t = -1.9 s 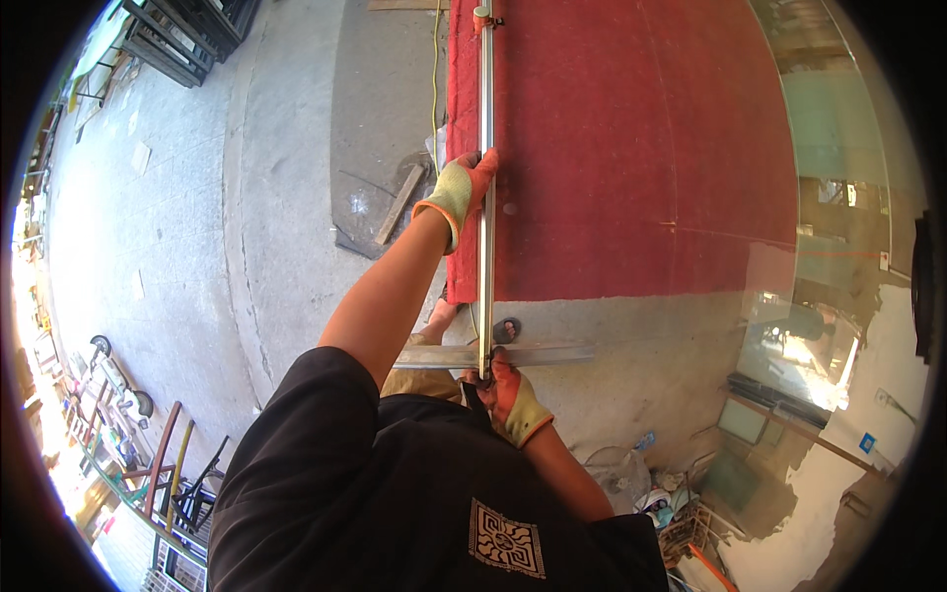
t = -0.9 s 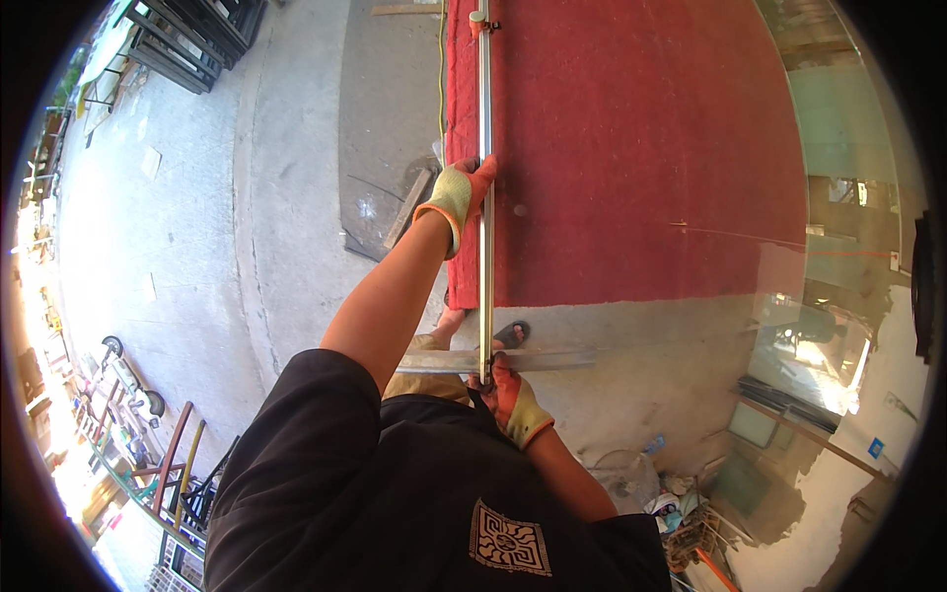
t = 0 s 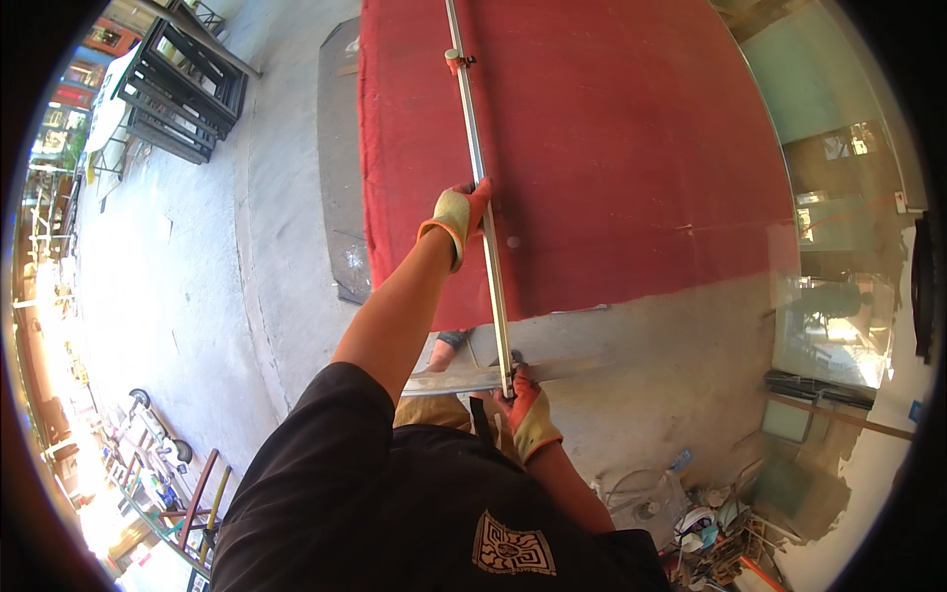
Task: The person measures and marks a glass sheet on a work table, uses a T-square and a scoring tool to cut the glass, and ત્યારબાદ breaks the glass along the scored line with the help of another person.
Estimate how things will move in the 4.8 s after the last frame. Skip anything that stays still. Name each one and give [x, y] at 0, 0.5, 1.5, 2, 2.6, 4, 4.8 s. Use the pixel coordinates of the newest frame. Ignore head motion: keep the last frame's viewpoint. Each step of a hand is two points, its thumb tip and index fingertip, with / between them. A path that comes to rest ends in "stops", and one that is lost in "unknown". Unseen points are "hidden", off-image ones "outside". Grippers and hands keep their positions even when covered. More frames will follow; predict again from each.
metal T-shaped glass cutter: [476, 163] [592, 151] [730, 143] [754, 156] [836, 192] [881, 144] [823, 47]
left hand: [489, 183]/[490, 192] [603, 162]/[594, 171] [730, 155]/[725, 164] [760, 179]/[753, 188] [839, 237]/[831, 238] [876, 161]/[874, 151] unknown
right hand: [523, 366]/[512, 370] [633, 337]/[614, 345] [755, 295]/[742, 303] [792, 303]/[782, 307] [800, 322]/[791, 323] unknown

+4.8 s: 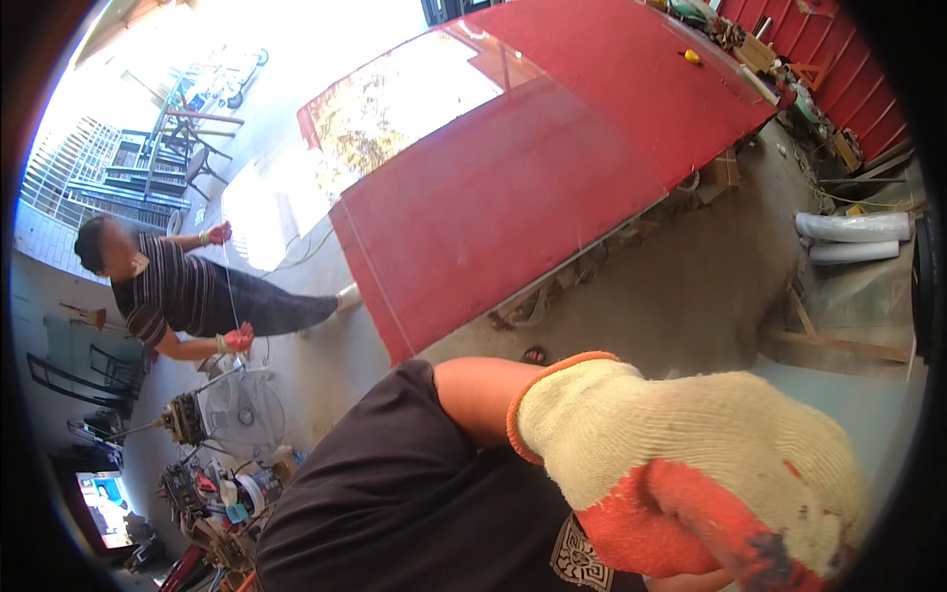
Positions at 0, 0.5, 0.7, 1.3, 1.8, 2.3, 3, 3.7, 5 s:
metal T-shaped glass cutter: [775, 461] [825, 371] [815, 334] [794, 279] [781, 295] [776, 311] [787, 318] [772, 304] [835, 347]
clear glass sheet: [422, 237] [422, 237] [422, 237] [422, 237] [440, 221] [426, 239] [449, 237] [447, 234] [556, 177]
right hand: [824, 503]/[826, 485] [853, 357]/[850, 344] [840, 314]/[832, 314] [799, 250]/[795, 249] [782, 276]/[785, 266] [781, 291]/[782, 285] [792, 292]/[789, 295] [783, 291]/[782, 286] [841, 335]/[835, 335]

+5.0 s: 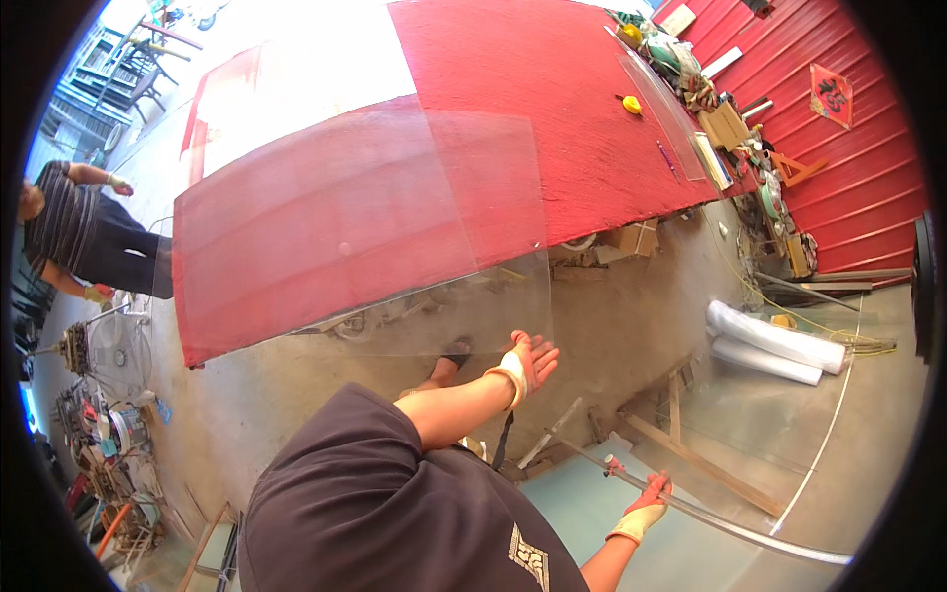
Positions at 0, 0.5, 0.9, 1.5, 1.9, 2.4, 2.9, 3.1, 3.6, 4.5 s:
metal T-shaped glass cutter: [651, 490] [649, 488] [627, 525] [609, 540] [601, 551] [601, 564] hidden hidden hidden hidden
clear glass sheet: [363, 229] [386, 233] [403, 217] [337, 216] stops
braced wooden T-square: [707, 468] [707, 468] [707, 468] [707, 468] [707, 468] [707, 468] [692, 460] [673, 445] [707, 416] [581, 290]
left hand: [525, 333]/[540, 336] [529, 262]/[550, 266] [522, 253]/[537, 255] [476, 305]/[470, 319] [475, 336]/[465, 342] [522, 317]/[514, 323] [553, 355]/[541, 356] [540, 386]/[524, 386] [516, 379]/[502, 378] [402, 417]/[406, 411]
right hand: [665, 479]/[663, 472] [658, 483]/[658, 480] [641, 520]/[633, 518] [615, 530]/[608, 525] [609, 549]/[599, 548] [622, 529]/[608, 522] [717, 484]/[701, 487] [710, 464]/[696, 471] [752, 389]/[746, 392] [792, 182]/[770, 159]

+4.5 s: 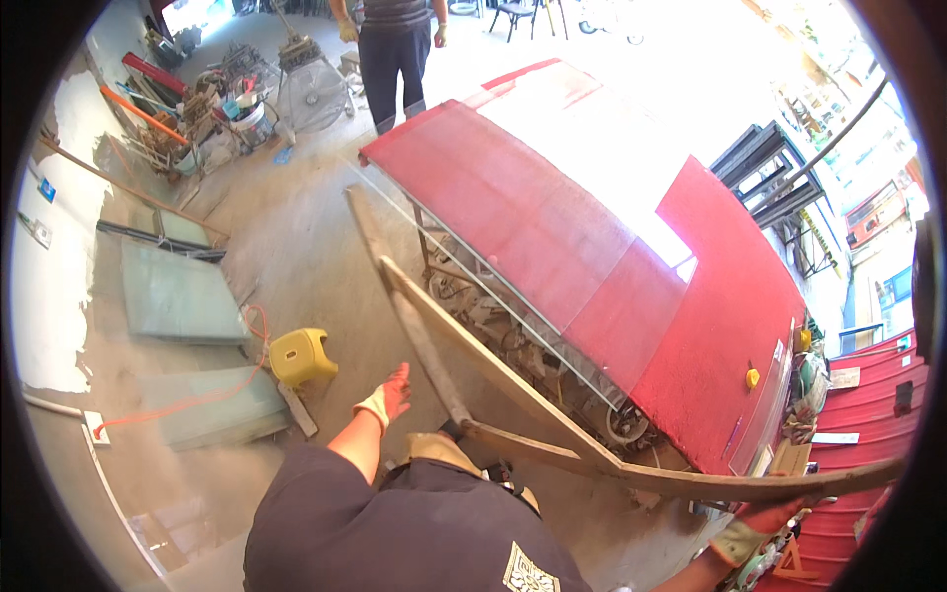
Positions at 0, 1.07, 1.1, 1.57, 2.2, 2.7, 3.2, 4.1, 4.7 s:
braced wooden T-square: [592, 456] [631, 302] [631, 303] [637, 309] [640, 298] [633, 286] [644, 290] stops
yellow tape measure: [752, 377] [752, 377] [752, 377] [752, 377] [752, 377] [752, 377] [750, 389] [683, 434] [652, 451]
left hand: [404, 369]/[406, 374] [449, 349]/[447, 363] [454, 349]/[453, 363] [488, 352]/[485, 360] [495, 345]/[492, 353] [473, 329]/[472, 339] [462, 376]/[474, 384] [647, 422]/[632, 422] [648, 437]/[632, 443]
right hand: [805, 500]/[805, 475] [675, 396]/[687, 398] [677, 398]/[688, 401] [681, 410]/[691, 412] [675, 415]/[687, 415] [672, 420]/[685, 422] [746, 383]/[752, 388] [694, 415]/[671, 413] [659, 433]/[644, 418]

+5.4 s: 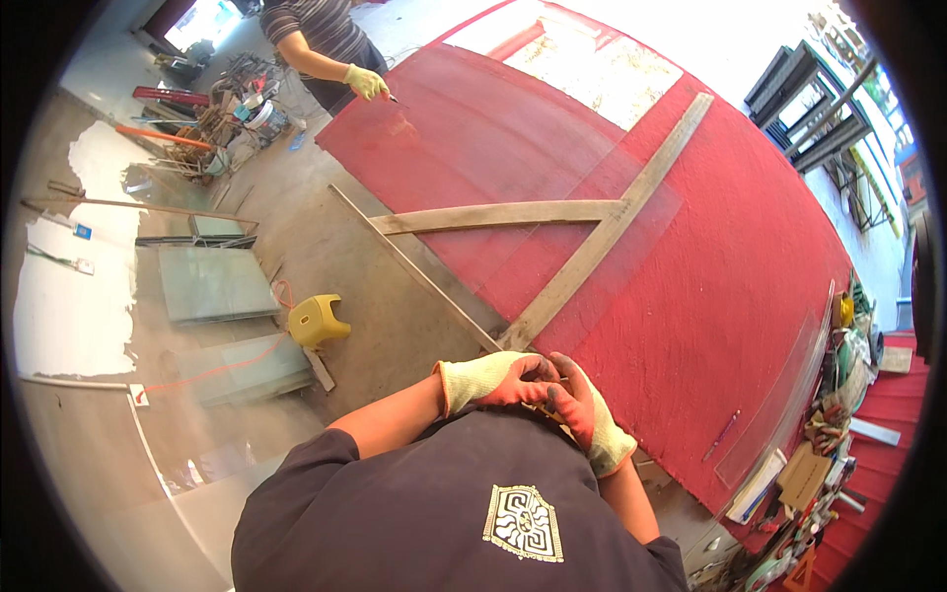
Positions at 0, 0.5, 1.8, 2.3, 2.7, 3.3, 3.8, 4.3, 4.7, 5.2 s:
braced wooden T-square: [607, 225] [607, 225] [630, 233] [634, 235] [620, 237] [608, 236] [608, 235] [604, 230] stops
yellow tape measure: [553, 410] [549, 399] [577, 305] [552, 255] [595, 295] [648, 362] [651, 366] stops
left hand: [555, 396]/[554, 382] [543, 384]/[549, 364] [464, 307]/[459, 297] [461, 296]/[455, 296] [433, 285]/[440, 295] [429, 271]/[432, 276] [428, 270]/[431, 276] [421, 263]/[428, 273] [417, 262]/[423, 271] [422, 270]/[424, 274]
right hand: [552, 387]/[555, 358] [553, 393]/[553, 367] [568, 279]/[565, 290] [538, 230]/[533, 244] [587, 266]/[601, 276] [659, 334]/[660, 351] [662, 336]/[660, 355] stops

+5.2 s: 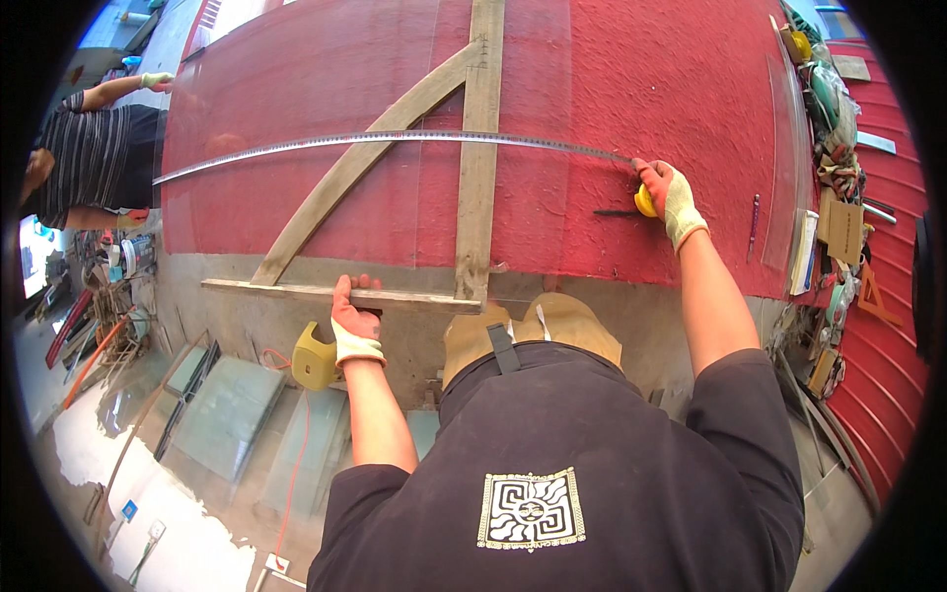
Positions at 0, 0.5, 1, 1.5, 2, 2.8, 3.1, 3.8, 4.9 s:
left hand: [342, 280]/[347, 280] [344, 280]/[347, 283] [346, 279]/[349, 280] [346, 281]/[348, 281] [341, 280]/[349, 281] [335, 280]/[357, 277] [322, 291]/[320, 301] [329, 295]/[328, 295] [327, 283]/[343, 282]

